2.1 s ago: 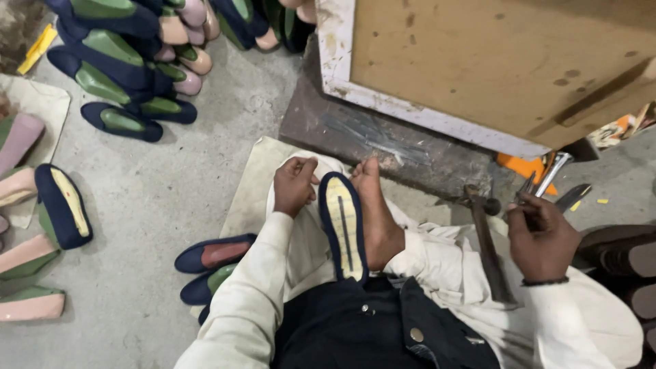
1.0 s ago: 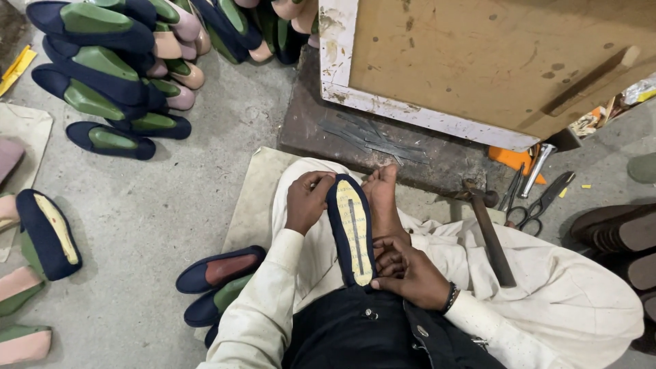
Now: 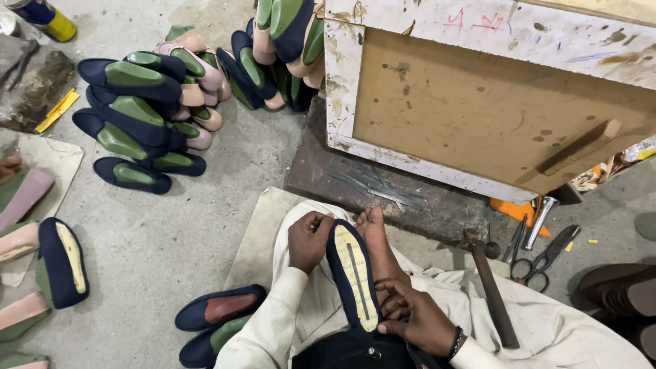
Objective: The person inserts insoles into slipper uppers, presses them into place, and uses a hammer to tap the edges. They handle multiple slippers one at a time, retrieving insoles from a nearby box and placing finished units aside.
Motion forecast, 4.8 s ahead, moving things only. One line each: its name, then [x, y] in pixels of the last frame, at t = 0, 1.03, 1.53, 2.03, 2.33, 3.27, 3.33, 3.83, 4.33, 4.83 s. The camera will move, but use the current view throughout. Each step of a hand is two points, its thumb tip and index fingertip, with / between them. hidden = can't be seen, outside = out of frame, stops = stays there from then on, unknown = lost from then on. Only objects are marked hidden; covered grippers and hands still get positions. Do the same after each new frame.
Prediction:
navy slipper on a reddish last: [354, 275] [365, 283] stops
brown wooden box door: [492, 111] [492, 111] [492, 111] [588, 155] [556, 150] stops
left hand: [330, 215]/[331, 227] [324, 220]/[331, 226] [317, 220]/[326, 223] [325, 230]/[326, 224] [326, 230]/[326, 226] [333, 219]/[328, 219] [334, 218]/[329, 219] [334, 218]/[330, 219] [327, 214]/[327, 217] [327, 213]/[328, 217]
right hand: [378, 329]/[375, 287] [445, 277]/[449, 255] [525, 197]/[563, 163] outside [527, 214]/[553, 191] [402, 119]/[406, 112] [399, 116]/[402, 109] [390, 107]/[396, 109] [380, 107]/[381, 101] [375, 103]/[380, 96]

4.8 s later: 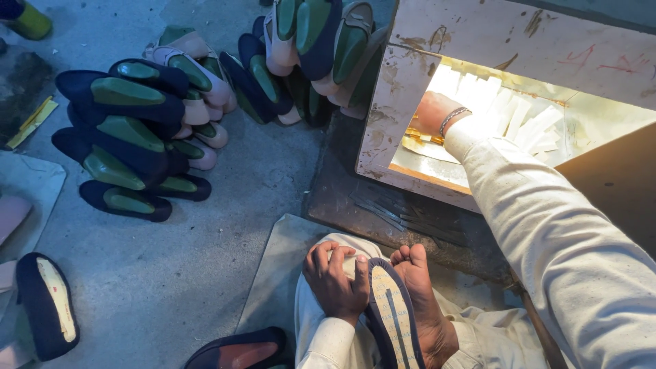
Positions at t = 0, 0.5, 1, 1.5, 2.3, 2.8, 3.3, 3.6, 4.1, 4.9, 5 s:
white insole strip with red logo: hidden hidden hidden [442, 84] [405, 297] [418, 322] [404, 319] stops
left hand: [360, 258]/[355, 255] [360, 259]/[355, 256] [361, 258]/[356, 257] [361, 257]/[356, 256] [391, 297]/[378, 278] [400, 316]/[386, 294] [384, 292]/[374, 267] [394, 295]/[384, 268] stops
right hand: [399, 120]/[404, 111] [403, 111]/[407, 116] [397, 111]/[402, 116] [452, 90]/[442, 92] [453, 353]/[447, 327] [432, 336]/[427, 310] [415, 330]/[412, 304] [415, 330]/[410, 302] [413, 328]/[407, 305] [415, 328]/[412, 309] [414, 329]/[412, 309]

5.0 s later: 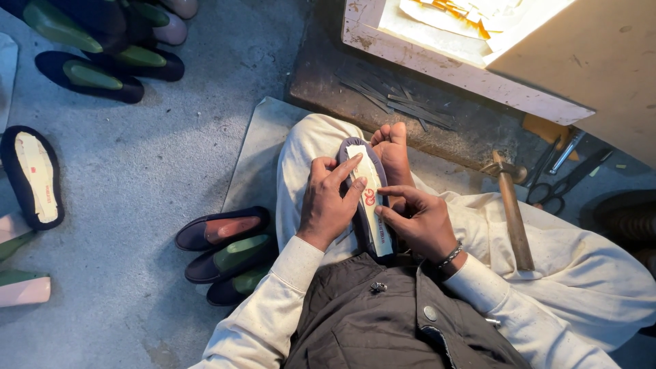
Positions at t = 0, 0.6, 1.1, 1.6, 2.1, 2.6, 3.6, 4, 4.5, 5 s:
wooden-handled hammer: [514, 212] [514, 212] [435, 226] [399, 174] [385, 148] [418, 256] [394, 139] [389, 176] [417, 242] [415, 253]
left hand: [362, 180]/[359, 155] [365, 218]/[354, 158] [360, 214]/[348, 156] [361, 215]/[346, 162] [364, 221]/[328, 159] [360, 181]/[340, 161] [345, 179]/[341, 162] [347, 182]/[342, 162] [370, 183]/[351, 167] [364, 180]/[347, 165]
right hand: [380, 209]/[380, 192] [435, 183]/[451, 165] [409, 226]/[408, 191] [366, 173]/[367, 157] [364, 151]/[368, 135] [393, 254]/[396, 229] [342, 157]/[355, 143] [363, 186]/[375, 182] [390, 242]/[381, 224] [391, 245]/[386, 234]

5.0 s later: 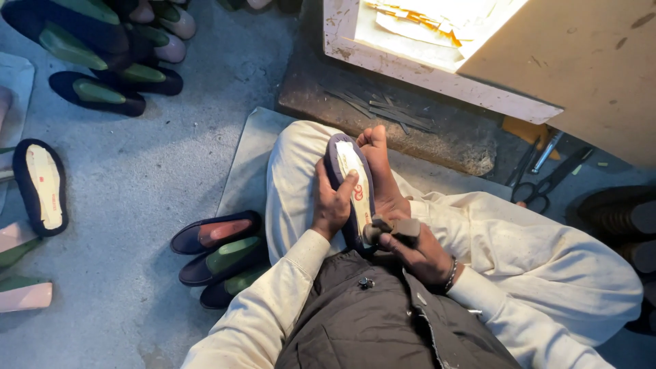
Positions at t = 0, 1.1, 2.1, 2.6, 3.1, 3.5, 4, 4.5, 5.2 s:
navy slipper on a reddish last: [351, 193] [353, 195] [353, 180] [311, 179] [246, 102] [253, 72] stops
navy slipper on a reddish last: [216, 233] [216, 233] [216, 233] [216, 233] [216, 233] [216, 233] [213, 245] [295, 208] [352, 195]
wooden-handled hammer: [407, 236] [457, 186] [500, 211] stops
left hand: [356, 169]/[341, 157] [356, 168]/[337, 157] [330, 144]/[328, 143] [321, 199]/[315, 181] [262, 115]/[242, 120] [250, 135]/[232, 122] [215, 225]/[196, 237] [270, 239]/[278, 196] [378, 210]/[324, 169]
right hand: [383, 228]/[379, 219] [446, 184]/[454, 158] [369, 241]/[381, 179] [379, 199]/[391, 171] [362, 219]/[383, 191] [367, 208]/[384, 183] [383, 196]/[387, 186] [363, 233]/[342, 187] [401, 110]/[402, 106]

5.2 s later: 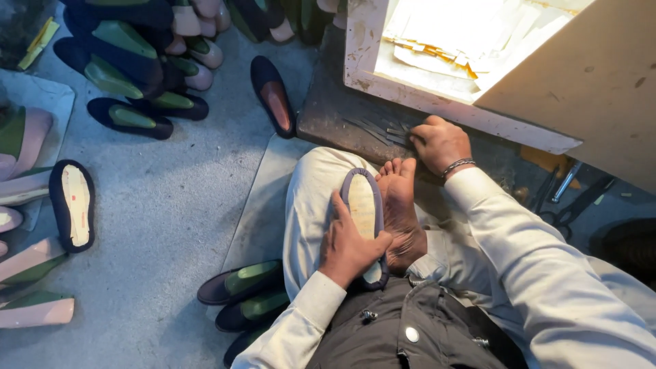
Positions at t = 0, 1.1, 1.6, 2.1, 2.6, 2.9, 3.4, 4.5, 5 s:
navy slipper on a reddish last: [365, 225] [360, 229] [362, 231] [363, 230] [365, 231] [371, 243] stops
thin metal shank strip: [405, 133] [361, 229] [363, 234] [365, 234] [367, 234] [372, 245] stops
white insole strip with red logo: hidden hidden hidden hidden hidden hidden [416, 56] [451, 153] [488, 138]
left hand: [390, 240]/[338, 199] [347, 247]/[340, 232] [371, 272]/[340, 235] [373, 268]/[342, 231] [376, 257]/[341, 226] [325, 180]/[320, 184] [325, 177]/[322, 182] [336, 187]/[341, 190] [339, 202]/[335, 195]
right hand: [413, 141]/[414, 137] [371, 213]/[366, 184] [369, 209]/[358, 184] [371, 202]/[362, 190] [383, 183]/[375, 169] [430, 88]/[430, 81] [417, 64]/[427, 57] [479, 169]/[489, 169] [496, 149]/[500, 136]

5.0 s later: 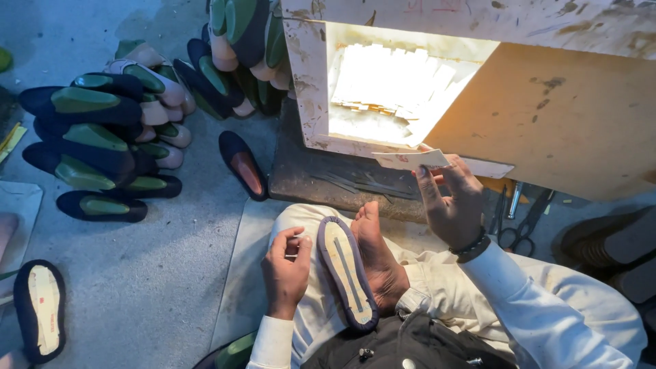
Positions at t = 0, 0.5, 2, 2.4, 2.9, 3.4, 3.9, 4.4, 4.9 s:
white insole strip with red logo: [412, 160] [359, 106] hidden hidden hidden hidden hidden hidden hidden
white insole strip with red logo: hidden hidden hidden hidden hidden [384, 77] [384, 76] [461, 150] [433, 225]
left hand: [305, 237]/[301, 231] [300, 226]/[295, 226] [300, 224]/[294, 225] [300, 227]/[293, 228] [298, 230]/[291, 232] [249, 242]/[218, 246] [333, 161]/[325, 148] [368, 102]/[366, 106] [378, 137]/[358, 134]
right hand: [420, 167]/[421, 156] [353, 116]/[347, 115] [359, 68]/[359, 74] [369, 98]/[368, 93] [380, 78]/[384, 67] [387, 96]/[386, 97] [391, 90]/[387, 97] [468, 162]/[478, 155] [450, 235]/[464, 214]

